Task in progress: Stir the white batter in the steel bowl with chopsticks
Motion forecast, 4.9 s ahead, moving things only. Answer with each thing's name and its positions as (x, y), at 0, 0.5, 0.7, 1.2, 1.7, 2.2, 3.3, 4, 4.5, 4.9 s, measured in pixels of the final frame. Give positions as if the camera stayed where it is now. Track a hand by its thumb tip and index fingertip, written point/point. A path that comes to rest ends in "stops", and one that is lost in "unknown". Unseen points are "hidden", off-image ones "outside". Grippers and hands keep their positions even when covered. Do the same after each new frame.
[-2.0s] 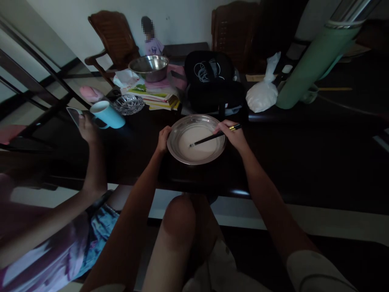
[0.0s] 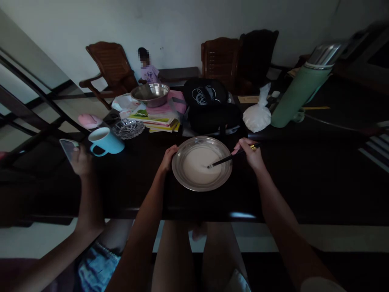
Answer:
black chopsticks with gold bands: (233, 157) (234, 153) (230, 158) (233, 155) (235, 156) (234, 154) (233, 154) (223, 162) (223, 161) (232, 159)
right hand: (237, 140)/(233, 150) (239, 139)/(234, 149) (233, 143)/(230, 152) (237, 140)/(233, 150) (239, 139)/(234, 149) (237, 139)/(233, 149) (235, 140)/(231, 150) (227, 147)/(223, 155) (228, 148)/(224, 156) (237, 142)/(232, 152)

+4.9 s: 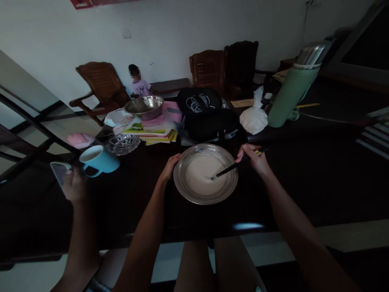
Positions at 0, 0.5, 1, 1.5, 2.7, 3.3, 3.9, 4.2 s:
black chopsticks with gold bands: (238, 164) (238, 164) (237, 162) (235, 161) (234, 166) (223, 167) (224, 165) (237, 165)
right hand: (241, 146)/(236, 157) (241, 145)/(236, 157) (241, 146)/(236, 157) (239, 147)/(233, 157) (236, 150)/(232, 160) (228, 156)/(226, 163) (229, 155)/(226, 162) (239, 148)/(235, 158)

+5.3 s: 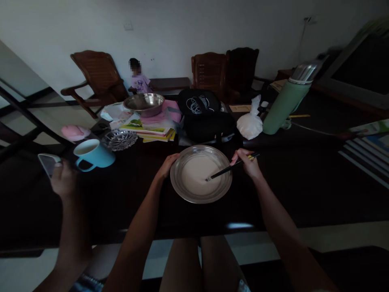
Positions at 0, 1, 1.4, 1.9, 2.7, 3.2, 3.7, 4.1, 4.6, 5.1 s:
black chopsticks with gold bands: (233, 166) (235, 160) (227, 161) (224, 162) (233, 165) (233, 163) (227, 162) (221, 167) (230, 169) (233, 166)
right hand: (237, 149)/(232, 160) (242, 146)/(235, 155) (232, 152)/(228, 159) (228, 155)/(224, 160) (238, 149)/(232, 158) (238, 149)/(232, 157) (233, 151)/(228, 158) (225, 159)/(222, 164) (233, 155)/(229, 163) (238, 149)/(232, 157)

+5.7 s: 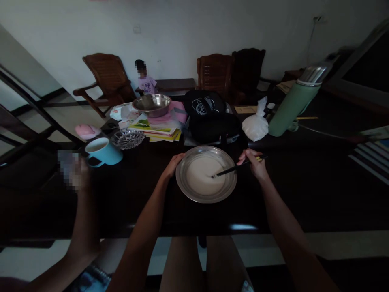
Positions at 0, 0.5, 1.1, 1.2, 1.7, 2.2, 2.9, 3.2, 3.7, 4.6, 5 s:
black chopsticks with gold bands: (238, 167) (236, 163) (236, 166) (236, 168) (238, 167) (236, 165) (230, 170) (232, 162) (226, 165) (235, 169) (231, 163)
right hand: (244, 150)/(238, 159) (241, 151)/(236, 158) (241, 151)/(236, 159) (239, 153)/(234, 162) (241, 152)/(236, 161) (241, 151)/(236, 160) (235, 155)/(231, 164) (235, 154)/(232, 160) (229, 158)/(226, 163) (240, 152)/(234, 162) (235, 154)/(230, 160)

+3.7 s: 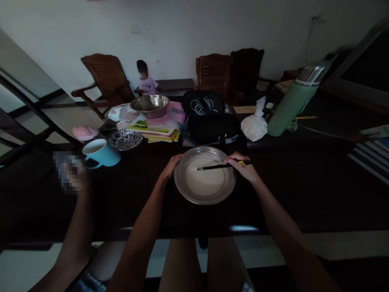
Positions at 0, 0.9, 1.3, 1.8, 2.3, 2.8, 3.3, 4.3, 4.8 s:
black chopsticks with gold bands: (225, 165) (234, 169) (229, 164) (227, 163) (225, 166) (224, 168) (226, 171) (231, 171) (235, 169)
right hand: (228, 158)/(224, 164) (239, 153)/(233, 162) (233, 155)/(229, 161) (230, 157)/(226, 162) (229, 159)/(225, 165) (229, 160)/(225, 165) (231, 160)/(226, 167) (236, 157)/(230, 164) (239, 154)/(233, 162)

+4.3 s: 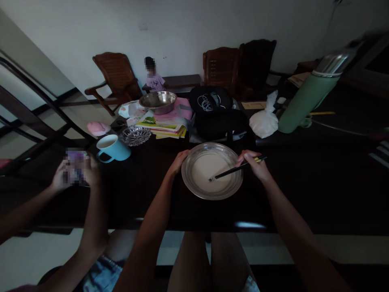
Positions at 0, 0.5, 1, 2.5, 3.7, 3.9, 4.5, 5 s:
black chopsticks with gold bands: (239, 168) (243, 166) (242, 164) (231, 163) (239, 161) (243, 167) (239, 168) (243, 166)
right hand: (244, 154)/(238, 161) (248, 151)/(241, 160) (249, 149)/(242, 158) (236, 156)/(232, 161) (244, 150)/(239, 157) (248, 150)/(242, 160) (242, 154)/(238, 162) (246, 150)/(241, 159)

